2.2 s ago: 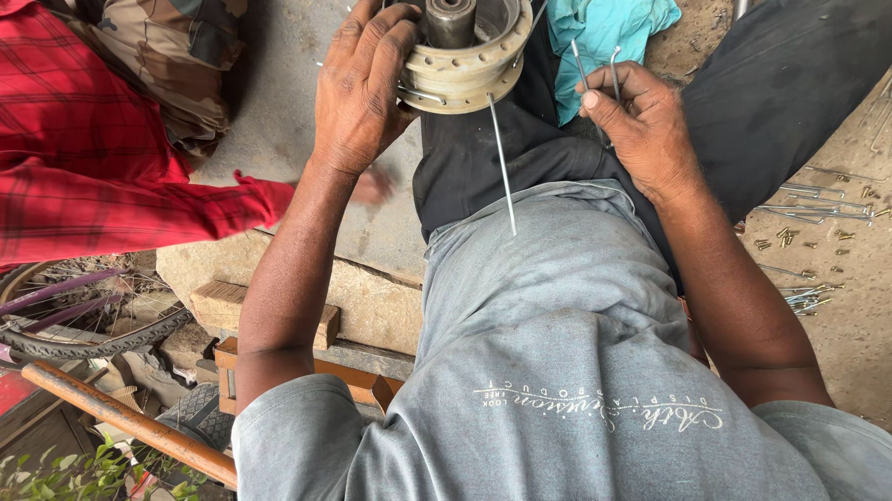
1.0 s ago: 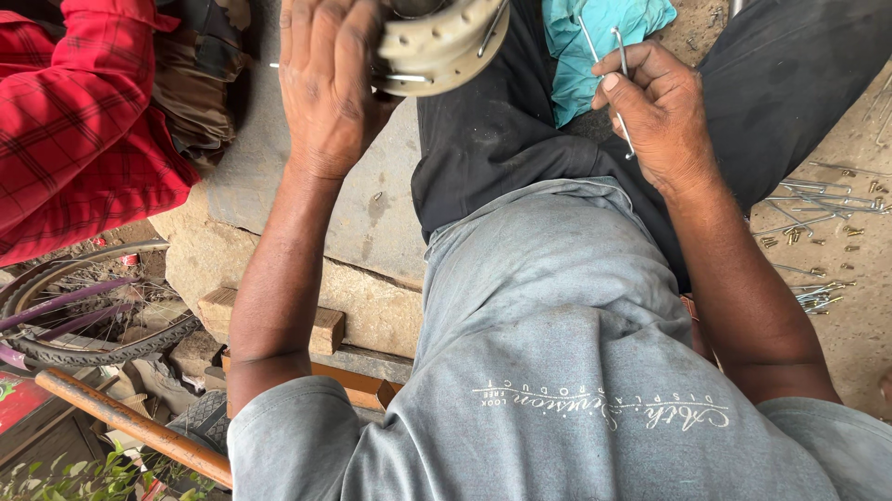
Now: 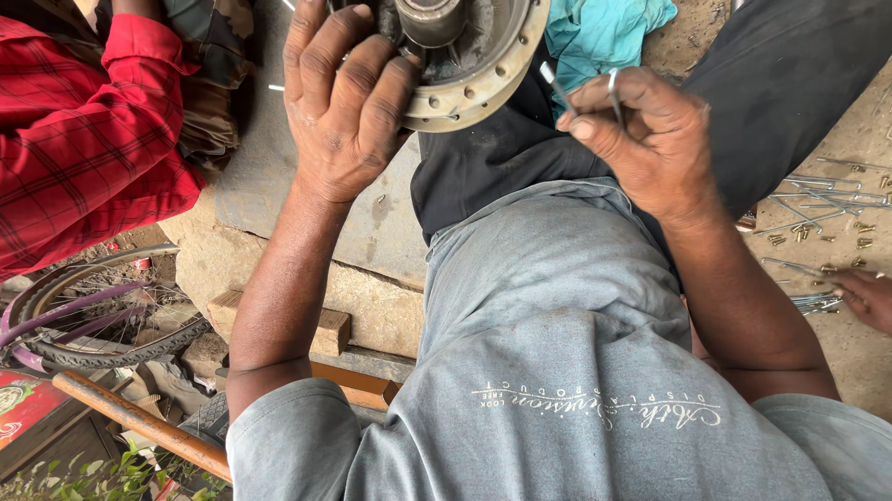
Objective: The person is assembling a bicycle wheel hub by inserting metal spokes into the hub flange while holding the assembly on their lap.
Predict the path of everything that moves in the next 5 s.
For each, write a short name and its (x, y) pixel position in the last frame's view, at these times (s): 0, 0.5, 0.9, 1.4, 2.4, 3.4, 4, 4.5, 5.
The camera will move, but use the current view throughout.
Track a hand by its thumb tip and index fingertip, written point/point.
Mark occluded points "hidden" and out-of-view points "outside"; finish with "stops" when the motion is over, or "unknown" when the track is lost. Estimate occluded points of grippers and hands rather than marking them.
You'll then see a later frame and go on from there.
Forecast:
metal wheel hub: (443, 42) (450, 45) (458, 45) (459, 42) (498, 40) (518, 46) (518, 46) (549, 60) (576, 36)
metal spoke: (562, 95) (543, 117) (540, 116) (529, 118) (550, 92) (560, 67) (553, 103) (604, 47) hidden
metal spoke: (616, 100) (591, 109) (589, 107) (573, 109) (594, 92) (612, 96) (606, 92) (543, 118) (471, 148)
left hand: (408, 82)/(409, 53) (421, 78)/(424, 73) (427, 87)/(435, 75) (426, 82)/(436, 66) (469, 77)/(478, 39) (498, 90)/(503, 47) (499, 92)/(508, 53) (523, 112)/(535, 76) (544, 88)/(532, 36)
right hand: (577, 120)/(584, 97) (553, 131)/(563, 113) (551, 128)/(564, 117) (535, 133)/(545, 121) (548, 105)/(561, 101) (565, 94)/(596, 87) (575, 84)/(588, 38) (628, 5)/(632, 19) (467, 118)/(475, 94)

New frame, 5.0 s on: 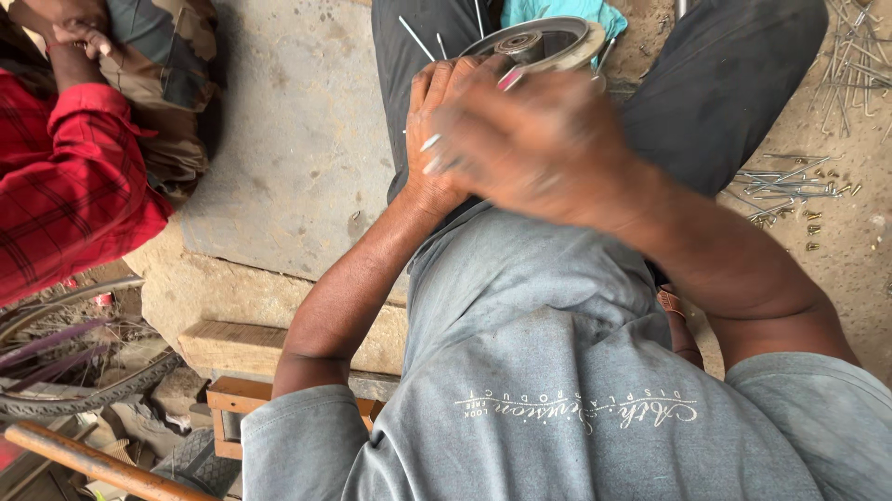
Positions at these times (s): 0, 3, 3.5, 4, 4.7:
metal wheel hub: (537, 50) hidden outside outside outside
right hand: (440, 132)/(445, 109) outside/(673, 25) unknown

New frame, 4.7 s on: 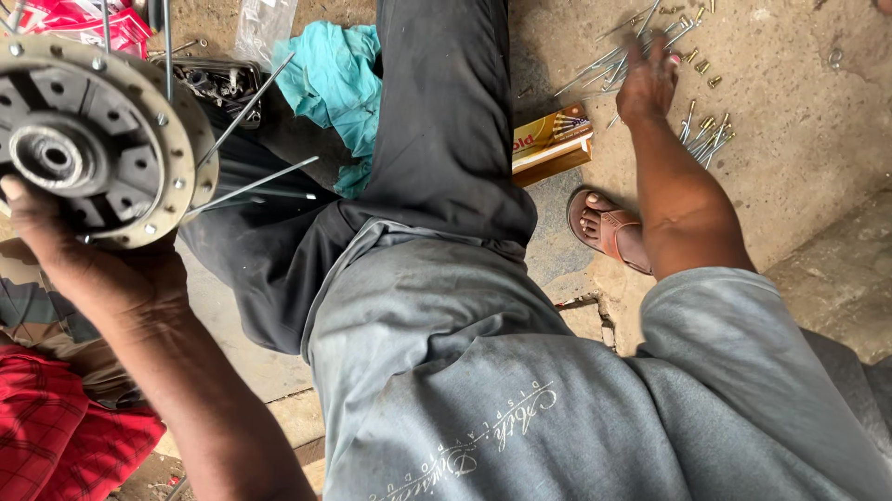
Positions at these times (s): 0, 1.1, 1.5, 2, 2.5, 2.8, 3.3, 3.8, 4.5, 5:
metal wheel hub: (84, 146) (88, 155) (91, 151) (91, 150) (82, 144) (131, 154) (157, 158) (195, 135) (216, 144) (183, 168)
bunch of metal spokes: (630, 45) (674, 19) (625, 7) (597, 28) (585, 49) (567, 96) (583, 58) (385, 41) (295, 101) (297, 99)
left hand: (12, 201)/(47, 137) (31, 208)/(71, 157) (27, 201)/(72, 145) (30, 199)/(74, 146) (34, 200)/(77, 143) (29, 186)/(84, 139) (30, 173)/(98, 139) (78, 135)/(125, 128) (112, 147)/(138, 136) (66, 170)/(106, 147)
right hand: (636, 84)/(628, 41) (669, 28)/(667, 18) (610, 13)/(608, 4) (600, 29)/(596, 43) (596, 59)/(597, 40) (573, 95)/(565, 82) (594, 59)/(589, 38) (330, 47)/(355, 43) (243, 110)/(260, 99) unknown

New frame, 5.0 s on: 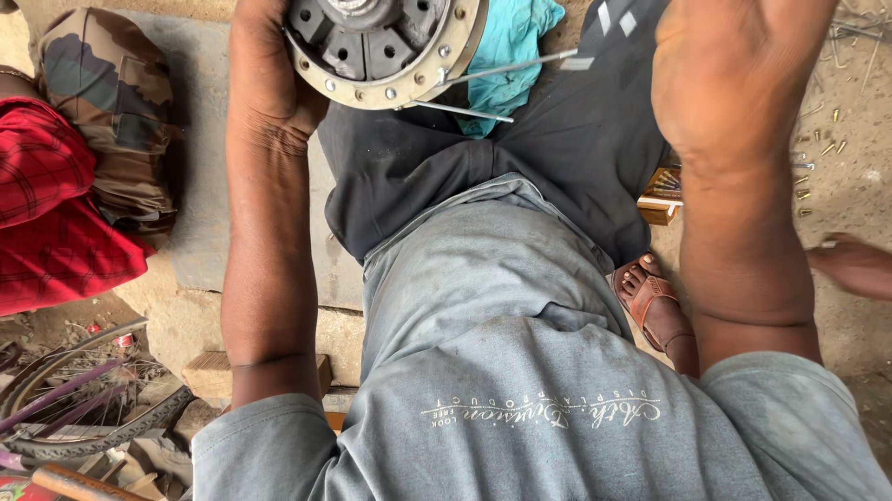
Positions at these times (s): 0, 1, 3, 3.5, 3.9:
metal wheel hub: (383, 35) (389, 59) (342, 66) (312, 32) (365, 17)
bunch of metal spokes: (579, 21) (598, 19) hidden (526, 51) (488, 84)
left hand: outside (316, 15)/(346, 10) (232, 25)/(277, 2) (239, 32)/(276, 19) outside

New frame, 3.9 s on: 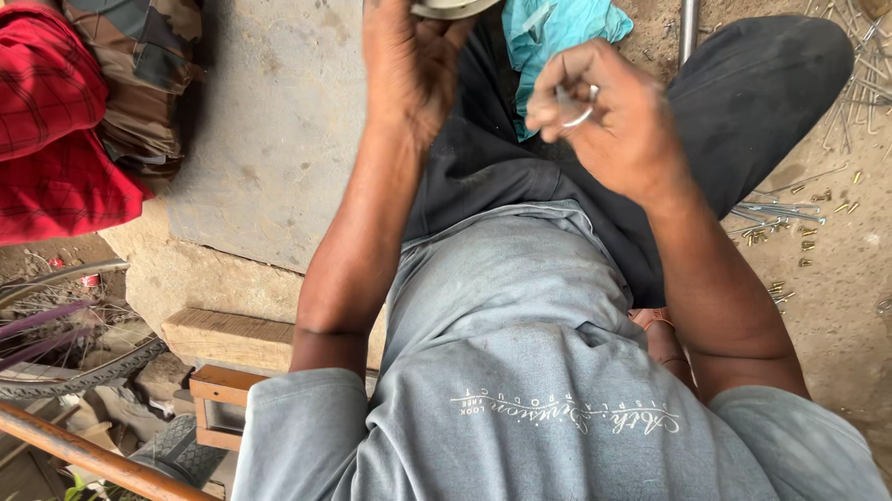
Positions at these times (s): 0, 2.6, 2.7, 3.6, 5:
metal wheel hub: (453, 7) (568, 17) (552, 17) (417, 10) outside
bunch of metal spokes: hidden (848, 226) (848, 226) (796, 215) (861, 175)
left hand: outside (535, 69)/(516, 55) (489, 69)/(475, 86) (381, 11)/outside outside

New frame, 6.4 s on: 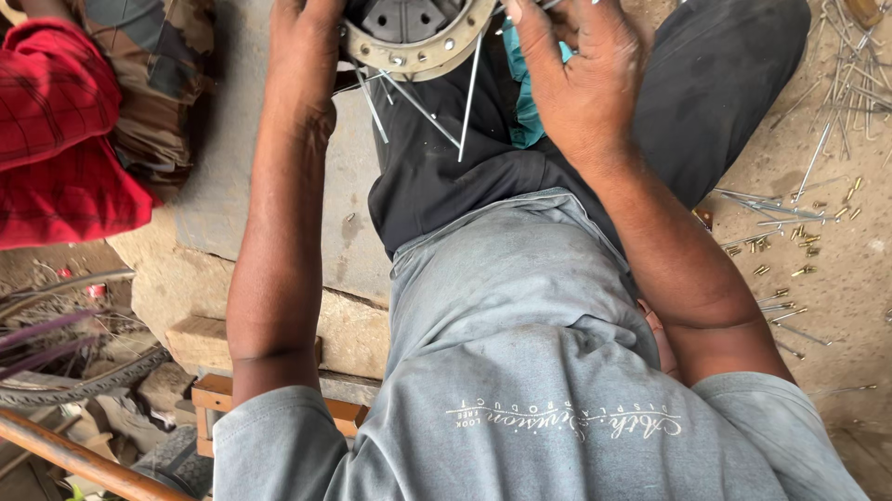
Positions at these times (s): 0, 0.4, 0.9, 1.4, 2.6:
metal wheel hub: (415, 25) (421, 41) (421, 38) (428, 42) (437, 46)
bunch of metal spokes: (546, 6) (526, 46) (493, 53) (503, 52) hidden
left hand: outside (336, 1)/(341, 4) (349, 14)/(350, 15) (353, 14)/(356, 18) (356, 16)/(360, 26)
right hand: outside (506, 51)/(522, 45) (469, 45)/(487, 38) (471, 53)/(475, 34) outside/(574, 1)

